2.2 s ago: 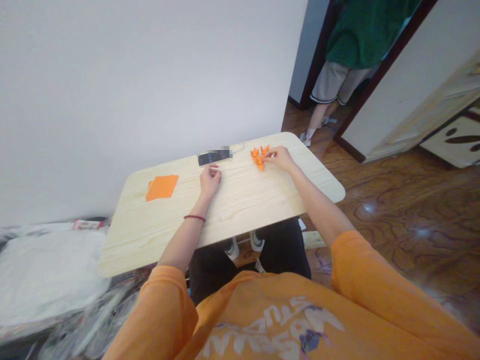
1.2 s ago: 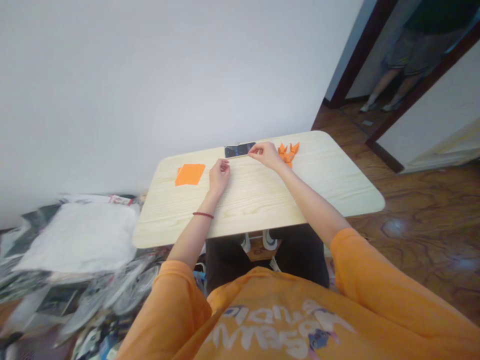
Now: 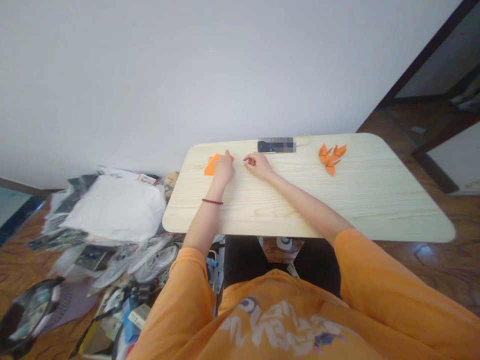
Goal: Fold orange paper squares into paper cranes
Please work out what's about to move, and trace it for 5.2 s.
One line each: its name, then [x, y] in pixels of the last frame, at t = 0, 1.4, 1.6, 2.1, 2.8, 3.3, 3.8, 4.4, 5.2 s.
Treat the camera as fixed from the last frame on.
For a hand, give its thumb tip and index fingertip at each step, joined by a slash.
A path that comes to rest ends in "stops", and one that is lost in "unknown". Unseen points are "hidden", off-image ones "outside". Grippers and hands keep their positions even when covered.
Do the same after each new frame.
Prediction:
orange paper square: [219, 163] [234, 147] [265, 145] [289, 160] [284, 162] [290, 158] stops
left hand: [229, 167]/[230, 155] [228, 142]/[228, 148] [250, 139]/[249, 142] [278, 154]/[268, 153] [278, 163]/[274, 157] [281, 164]/[281, 157] [284, 163]/[278, 163] [284, 162]/[280, 162] [286, 164]/[282, 163]
right hand: [246, 165]/[243, 163] [253, 155]/[252, 155] [272, 142]/[269, 143] [289, 156]/[290, 158] [287, 170]/[285, 161] [293, 156]/[295, 157] [293, 158]/[295, 148] [290, 162]/[288, 161] [292, 160]/[291, 161]

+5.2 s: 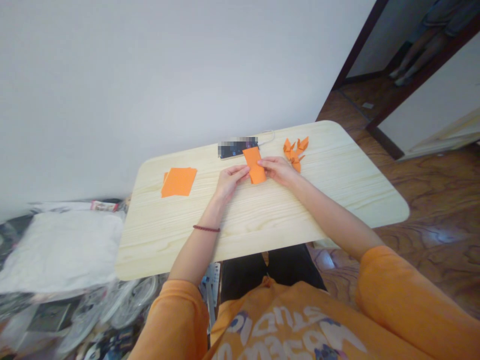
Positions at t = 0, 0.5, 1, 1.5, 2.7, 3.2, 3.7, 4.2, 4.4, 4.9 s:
orange paper square: [254, 165] [255, 165] [254, 166] [253, 166] [256, 170] [254, 175] stops

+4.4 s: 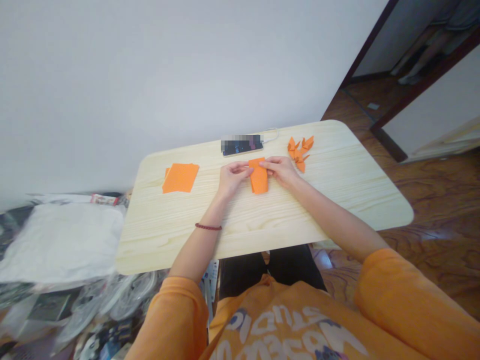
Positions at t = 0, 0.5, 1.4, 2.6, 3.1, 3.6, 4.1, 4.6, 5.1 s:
orange paper square: [258, 176] [258, 177] [257, 177] [254, 173] [254, 171] [254, 168] [251, 165] [253, 168] [248, 164]
left hand: [256, 169]/[250, 165] [254, 166]/[248, 164] [253, 166]/[248, 164] [248, 162]/[238, 167] [246, 161]/[246, 158] [250, 164]/[249, 159] [247, 162]/[243, 159] [249, 164]/[246, 160] [244, 162]/[240, 158]
right hand: [258, 164]/[261, 165] [257, 165]/[261, 167] [257, 166]/[261, 167] [252, 168]/[266, 176] [251, 171]/[256, 177] [251, 170]/[259, 176] [251, 171]/[259, 177] [253, 163]/[256, 168] [253, 163]/[265, 172]

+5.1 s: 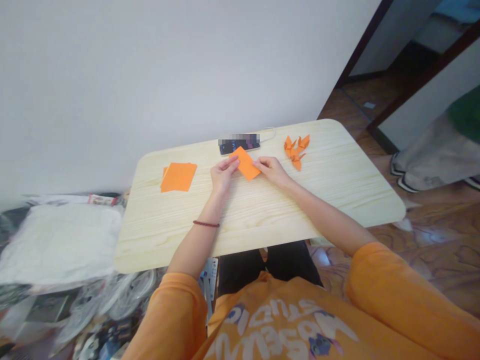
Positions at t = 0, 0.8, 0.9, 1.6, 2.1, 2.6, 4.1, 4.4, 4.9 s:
orange paper square: [245, 163] [253, 171] [255, 173] [256, 176] [254, 173] [246, 166] [248, 175] [250, 172] [241, 170]
left hand: [241, 161]/[237, 158] [250, 167]/[247, 164] [252, 168]/[249, 165] [253, 172]/[255, 164] [251, 169]/[251, 160] [242, 163]/[238, 154] [237, 170]/[236, 162] [229, 162]/[228, 155] [235, 163]/[233, 164]
right hand: [250, 162]/[262, 171] [254, 162]/[259, 164] [255, 162]/[259, 163] [255, 160]/[259, 161] [256, 162]/[260, 162] [254, 164]/[260, 166] [252, 166]/[252, 168] [254, 164]/[255, 165] [258, 163]/[258, 163]

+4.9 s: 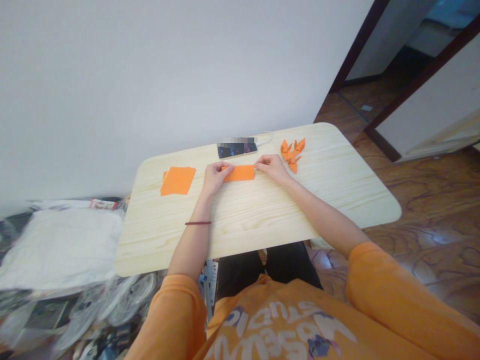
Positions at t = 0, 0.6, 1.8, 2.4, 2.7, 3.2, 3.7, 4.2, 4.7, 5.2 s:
orange paper square: [239, 173] [243, 177] [245, 174] [250, 174] stops
left hand: [233, 166]/[232, 168] [240, 169]/[236, 166] [243, 168]/[238, 163] [248, 169]/[243, 164] [246, 166]/[241, 164] [247, 166]/[244, 166] stops
right hand: [256, 166]/[256, 166] [250, 175]/[247, 173] [250, 168]/[253, 170] [249, 166]/[253, 165] [250, 165]/[249, 162] [251, 164]/[252, 165] stops

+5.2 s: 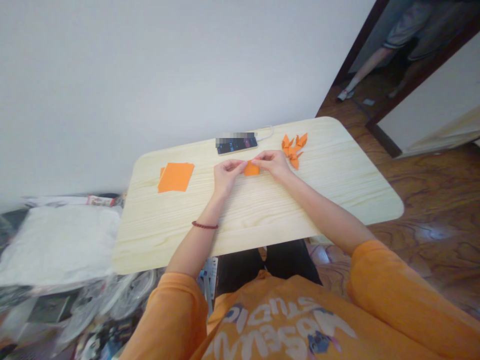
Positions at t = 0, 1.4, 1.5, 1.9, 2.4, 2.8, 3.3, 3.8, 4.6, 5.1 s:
orange paper square: [251, 169] [248, 163] [246, 162] [249, 160] [252, 168] [253, 170] [244, 164] [246, 163] [245, 167] [244, 161]
left hand: [248, 162]/[245, 164] [241, 158]/[238, 160] [239, 157]/[236, 159] [242, 158]/[239, 161] [248, 163]/[246, 164] [250, 163]/[247, 165] [241, 158]/[238, 160] [241, 158]/[239, 159] [242, 160]/[240, 158] [241, 158]/[235, 159]

